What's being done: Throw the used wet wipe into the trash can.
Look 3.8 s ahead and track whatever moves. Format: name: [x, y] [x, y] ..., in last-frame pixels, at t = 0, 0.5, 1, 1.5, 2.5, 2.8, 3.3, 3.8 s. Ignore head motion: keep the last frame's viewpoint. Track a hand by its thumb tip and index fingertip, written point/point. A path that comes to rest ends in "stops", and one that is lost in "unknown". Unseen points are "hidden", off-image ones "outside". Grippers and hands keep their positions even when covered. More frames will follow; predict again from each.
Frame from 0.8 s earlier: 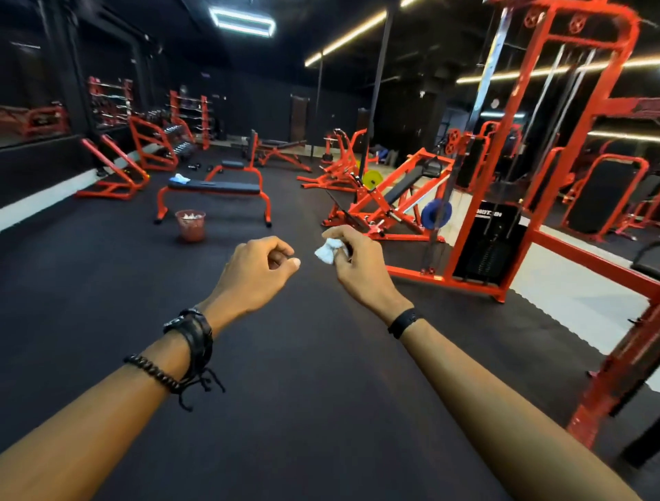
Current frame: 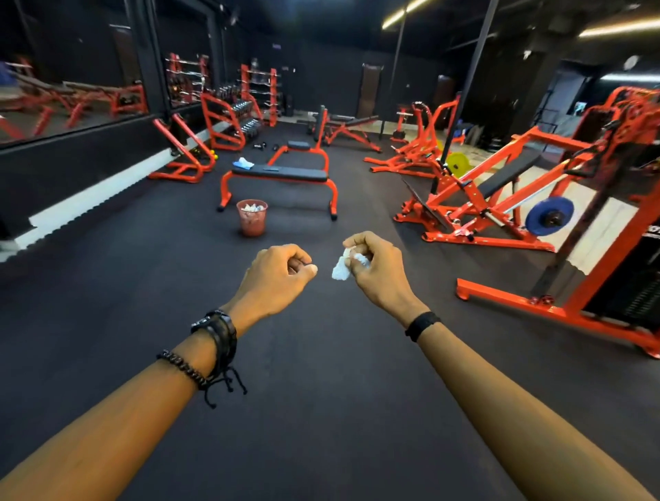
crumpled white wet wipe: [345, 264] [293, 176] [251, 153] [247, 142] [243, 130] [248, 140] [252, 151] [248, 159]
left hand: [315, 268]/[312, 268] [271, 179]/[270, 181] [232, 153]/[231, 154] [234, 140]/[232, 141] [235, 132]/[235, 134] [240, 142]/[239, 144] [240, 147]/[239, 148] [241, 150]/[239, 150]
right hand: [354, 260]/[347, 249] [297, 177]/[286, 174] [258, 153]/[253, 152] [252, 143]/[248, 140] [246, 133]/[246, 130] [250, 141]/[251, 140] [255, 151]/[254, 151] [255, 156]/[254, 157]

